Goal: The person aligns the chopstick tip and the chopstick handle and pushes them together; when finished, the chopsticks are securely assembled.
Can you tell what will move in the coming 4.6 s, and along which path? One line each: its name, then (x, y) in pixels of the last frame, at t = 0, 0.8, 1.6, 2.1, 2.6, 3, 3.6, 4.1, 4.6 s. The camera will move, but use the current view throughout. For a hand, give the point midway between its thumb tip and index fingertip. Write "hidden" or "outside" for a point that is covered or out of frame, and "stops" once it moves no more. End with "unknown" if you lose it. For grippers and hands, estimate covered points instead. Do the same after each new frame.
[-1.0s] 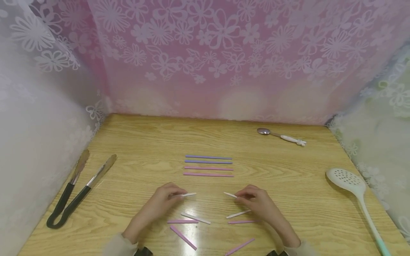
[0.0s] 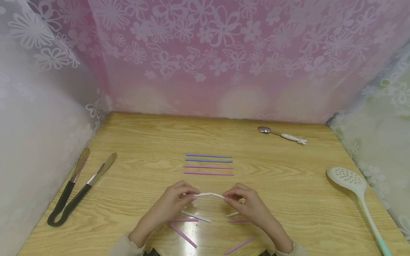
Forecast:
white chopstick handle: (199, 195) (201, 196) (203, 194) (201, 193) (195, 188) (196, 181) stops
white chopstick tip: (221, 196) (223, 196) (223, 194) (224, 194) (224, 189) (224, 182) stops
left hand: (202, 196) (204, 198) (205, 197) (204, 195) (195, 189) (194, 183) (194, 180) stops
right hand: (228, 199) (228, 200) (227, 198) (230, 195) (234, 191) (232, 184) (231, 181) stops

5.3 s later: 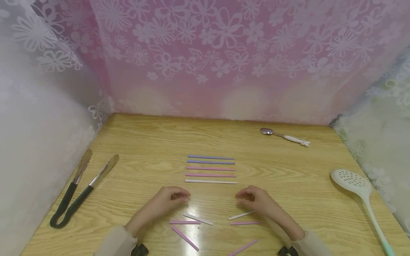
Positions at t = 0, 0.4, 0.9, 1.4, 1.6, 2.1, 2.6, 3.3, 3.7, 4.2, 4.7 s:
white chopstick handle: (198, 219) (198, 219) (198, 219) (201, 206) (204, 201) (206, 198) (206, 199) (206, 200) (205, 199) (202, 197) (199, 192)
white chopstick tip: (242, 215) (242, 215) (242, 216) (236, 207) (233, 205) (233, 203) (236, 202) (232, 203) (231, 200) (230, 199) (230, 195)
left hand: (194, 197) (197, 213) (196, 216) (199, 205) (200, 201) (202, 198) (202, 200) (208, 201) (206, 201) (203, 197) (197, 192)
right hand: (241, 200) (245, 213) (246, 216) (242, 209) (238, 206) (238, 205) (237, 204) (231, 204) (228, 203) (232, 201) (236, 198)

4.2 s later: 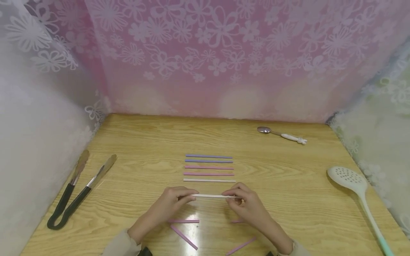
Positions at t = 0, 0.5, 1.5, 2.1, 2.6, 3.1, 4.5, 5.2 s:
white chopstick handle: (200, 196) (197, 191) (197, 188) stops
white chopstick tip: (227, 197) (228, 193) (224, 188) stops
pink chopstick handle: (183, 221) (183, 221) (183, 221) (183, 221) (183, 221) (183, 221) (186, 222) (193, 216)
left hand: (201, 196) (195, 191) (194, 188) (192, 188) (191, 187) (191, 190) (195, 222) (200, 217)
right hand: (230, 199) (234, 196) (232, 189) (232, 189) (232, 188) (235, 190) (243, 221) (240, 218)

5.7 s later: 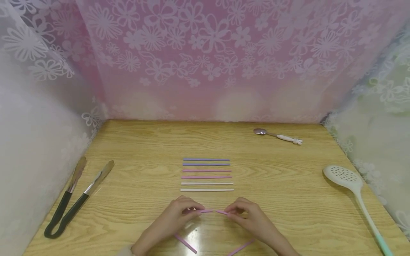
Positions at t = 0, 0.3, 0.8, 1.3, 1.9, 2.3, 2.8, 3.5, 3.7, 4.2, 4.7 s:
pink chopstick handle: (201, 211) (201, 211) (201, 210) (201, 210) (202, 207) (202, 207) (201, 206) (195, 199) stops
pink chopstick tip: (226, 213) (225, 213) (226, 210) (227, 210) (226, 207) (225, 208) (224, 207) (225, 201) (223, 199) stops
left hand: (207, 211) (207, 211) (206, 210) (207, 210) (206, 208) (206, 208) (205, 206) (193, 200) (192, 199) stops
right hand: (231, 215) (229, 215) (228, 211) (226, 211) (224, 209) (224, 209) (228, 207) (229, 202) (228, 200) stops

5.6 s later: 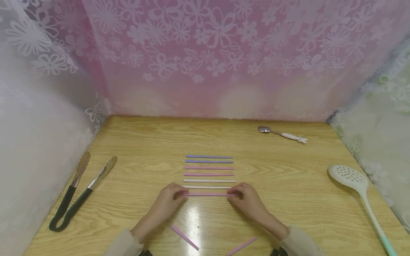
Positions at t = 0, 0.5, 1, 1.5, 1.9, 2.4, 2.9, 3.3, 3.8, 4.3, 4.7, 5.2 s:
pink chopstick handle: (185, 238) (185, 238) (185, 238) (185, 239) (186, 238) (195, 222) (202, 210) (201, 210) (202, 211) (202, 212) (201, 209) (198, 204)
pink chopstick tip: (243, 247) (243, 247) (243, 247) (239, 249) (238, 249) (227, 229) (224, 214) (225, 213) (227, 212) (225, 212) (226, 211) (228, 205)
left hand: (193, 194) (193, 210) (195, 233) (194, 240) (195, 240) (203, 221) (208, 210) (209, 211) (208, 213) (208, 213) (208, 211) (199, 206)
right hand: (231, 196) (231, 217) (234, 244) (237, 250) (237, 249) (229, 228) (227, 215) (228, 213) (225, 213) (225, 213) (231, 213) (233, 208)

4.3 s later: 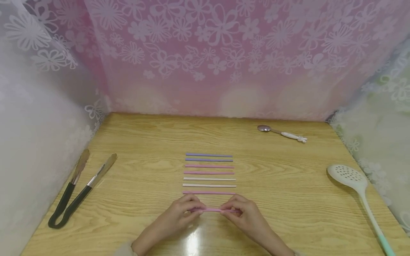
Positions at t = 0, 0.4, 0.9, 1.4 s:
pink chopstick handle: (202, 210) (202, 207) (199, 202) (197, 200)
pink chopstick tip: (227, 210) (228, 210) (229, 204) (226, 201)
left hand: (208, 211) (208, 209) (199, 204) (195, 201)
right hand: (225, 212) (230, 212) (233, 206) (230, 202)

